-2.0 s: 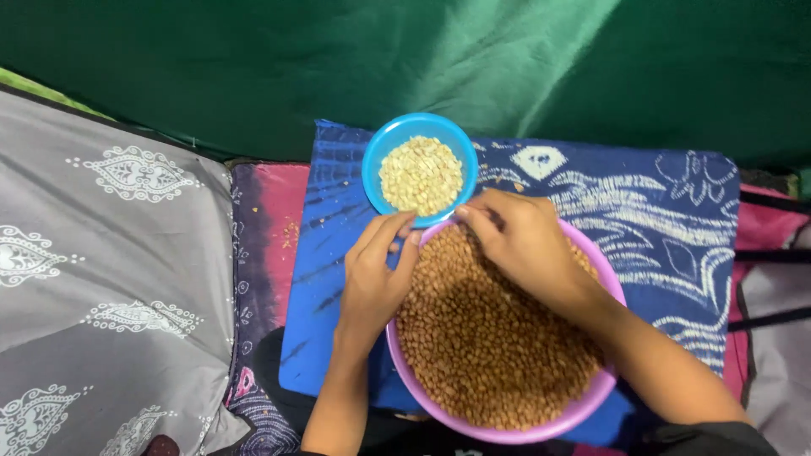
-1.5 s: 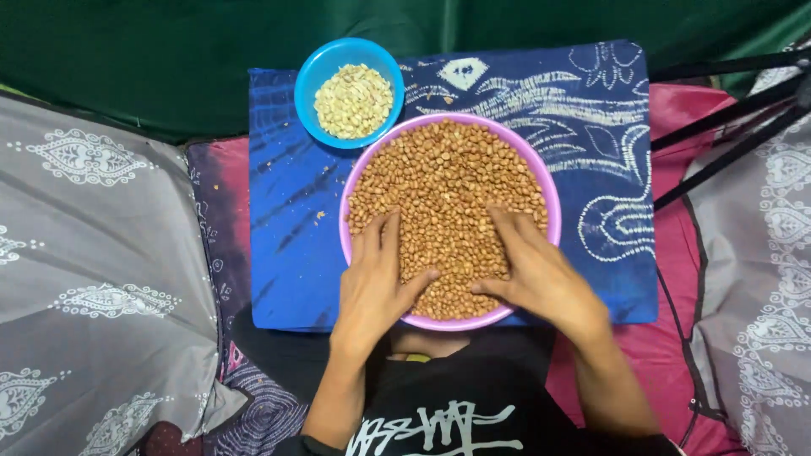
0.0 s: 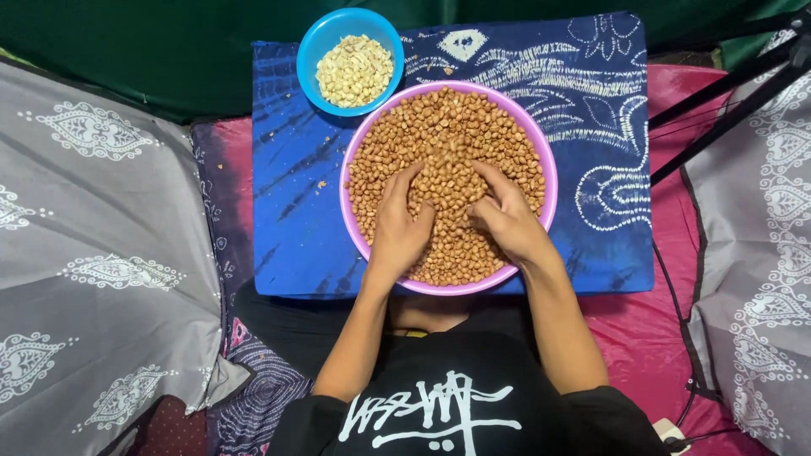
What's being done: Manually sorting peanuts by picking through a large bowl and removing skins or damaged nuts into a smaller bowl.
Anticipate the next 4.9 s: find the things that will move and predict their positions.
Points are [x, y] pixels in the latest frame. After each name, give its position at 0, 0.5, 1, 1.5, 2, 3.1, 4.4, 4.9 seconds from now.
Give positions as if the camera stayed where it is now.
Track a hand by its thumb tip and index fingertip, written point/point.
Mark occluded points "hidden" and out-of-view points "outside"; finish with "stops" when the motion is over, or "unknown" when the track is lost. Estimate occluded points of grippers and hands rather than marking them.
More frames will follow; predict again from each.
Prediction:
left hand: [426, 207]/[421, 163] [416, 204]/[431, 167] [400, 189]/[397, 166] [397, 195]/[417, 173] [405, 204]/[426, 186] [395, 221]/[410, 192] [422, 216]/[427, 210] [419, 215]/[425, 209]
right hand: [476, 217]/[470, 170] [463, 214]/[447, 172] [491, 185]/[504, 159] [455, 191]/[449, 170] [447, 276]/[452, 202] [479, 210]/[483, 152] [464, 204]/[455, 187] [441, 223]/[441, 187]

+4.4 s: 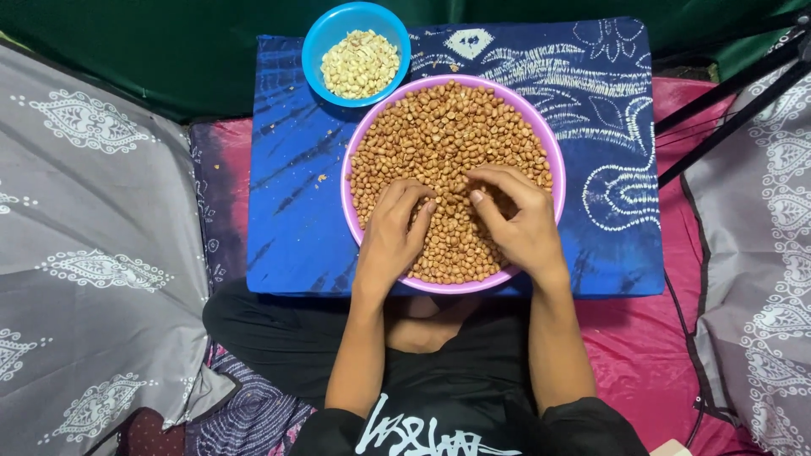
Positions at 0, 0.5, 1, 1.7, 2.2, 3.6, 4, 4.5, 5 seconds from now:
right hand: [474, 195]/[465, 176] [449, 215]/[449, 179] [476, 183]/[465, 164] [465, 209]/[460, 201] [456, 211]/[457, 202] [488, 196]/[473, 187] [459, 206]/[453, 197] [444, 205]/[445, 200] [446, 205]/[447, 198]

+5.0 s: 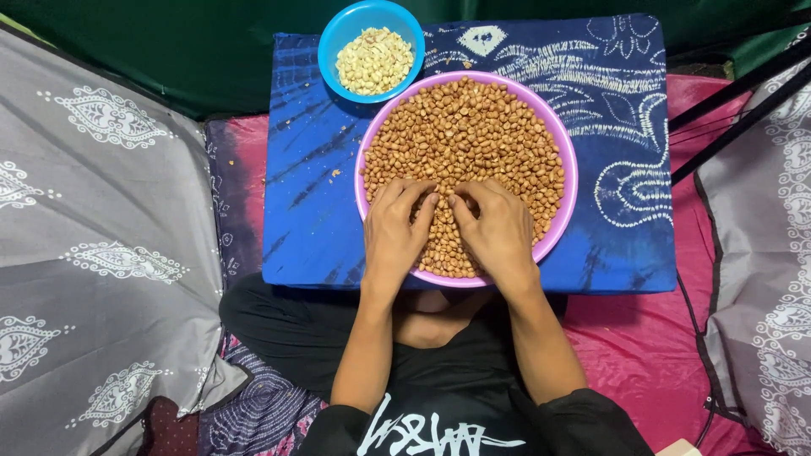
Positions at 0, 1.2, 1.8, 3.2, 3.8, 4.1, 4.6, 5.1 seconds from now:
left hand: [435, 198]/[436, 186] [457, 157]/[462, 146] [454, 151]/[443, 150] [449, 157]/[444, 157] [449, 154]/[449, 153] [450, 156]/[455, 150] stops
right hand: [456, 202]/[457, 195] [473, 154]/[468, 160] [467, 164]/[460, 161] [468, 167]/[462, 162] [466, 162]/[461, 159] [464, 156]/[455, 158] [470, 161]/[457, 160] [474, 165]/[461, 163]

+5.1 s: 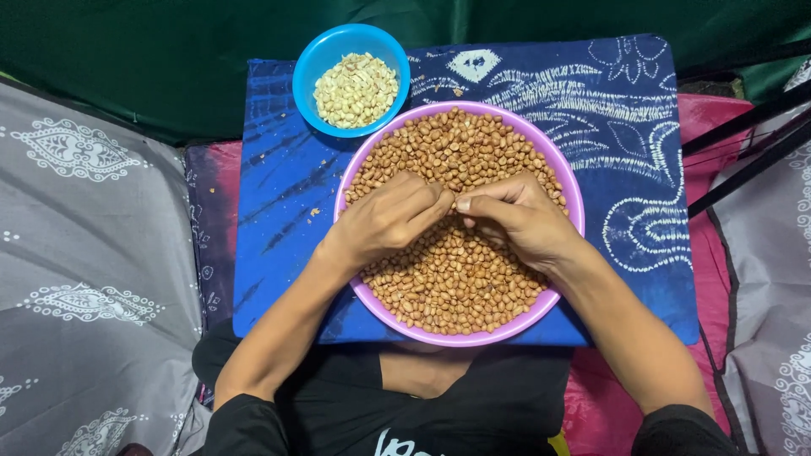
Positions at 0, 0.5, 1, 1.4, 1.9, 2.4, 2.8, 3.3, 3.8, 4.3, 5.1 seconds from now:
single peanut: [454, 201] [454, 202] [452, 206] [454, 209] [457, 205] [449, 210] [447, 214] [447, 215] [453, 218] stops
left hand: [443, 200]/[453, 191] [443, 198]/[453, 191] [435, 200]/[447, 197] [441, 205]/[450, 201] [440, 205]/[452, 198] [440, 208]/[444, 200] [443, 217]/[435, 210] [444, 219]/[437, 211] [447, 219]/[443, 216] [453, 227]/[450, 225] [443, 221]/[448, 232]
right hand: [469, 206]/[455, 204] [465, 201]/[449, 212] [462, 215]/[451, 208] [459, 211]/[457, 209] [466, 205]/[459, 211] [476, 209]/[460, 216] [460, 214]/[455, 213] [455, 213]/[453, 212] [461, 213]/[458, 214] [467, 214]/[461, 216] [463, 214]/[462, 222]

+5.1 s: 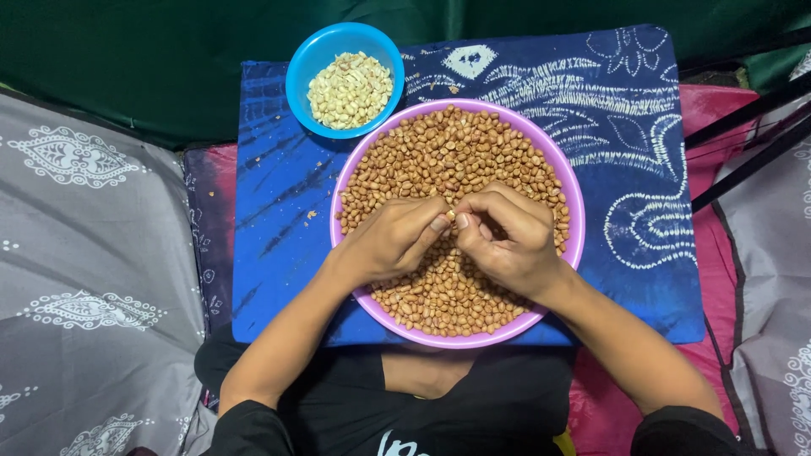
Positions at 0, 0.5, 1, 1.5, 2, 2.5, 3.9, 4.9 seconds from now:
single peanut: [451, 215] [461, 229] [451, 218] [450, 215] [451, 213] [453, 223] stops
left hand: [439, 217]/[446, 227] [447, 230]/[459, 241] [439, 219]/[448, 233] [442, 218]/[454, 213] [448, 220]/[440, 214] [442, 220]/[443, 223] [451, 223]/[457, 227] [450, 225]/[454, 232]
right hand: [459, 210]/[459, 217] [488, 210]/[476, 227] [458, 219]/[456, 217] [458, 213]/[458, 213] [464, 210]/[464, 212] [460, 219]/[457, 221] [464, 215]/[460, 211] [463, 220]/[464, 220]

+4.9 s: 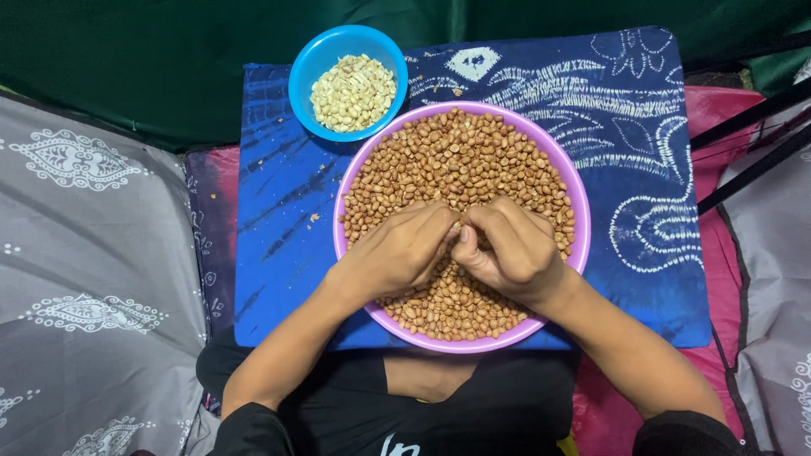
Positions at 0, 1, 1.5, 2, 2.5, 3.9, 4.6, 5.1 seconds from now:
left hand: [451, 227]/[455, 234] [438, 223]/[457, 218] [443, 221]/[457, 216] [439, 211]/[447, 210] [442, 219]/[438, 215] [440, 226]/[443, 228] [434, 228]/[439, 225] [436, 231]/[439, 226]
right hand: [465, 222]/[465, 221] [467, 216]/[459, 213] [476, 204]/[472, 211] [461, 220]/[463, 220] [461, 216]/[458, 215] [456, 222]/[455, 224] [452, 228]/[449, 229] [456, 231]/[451, 228]

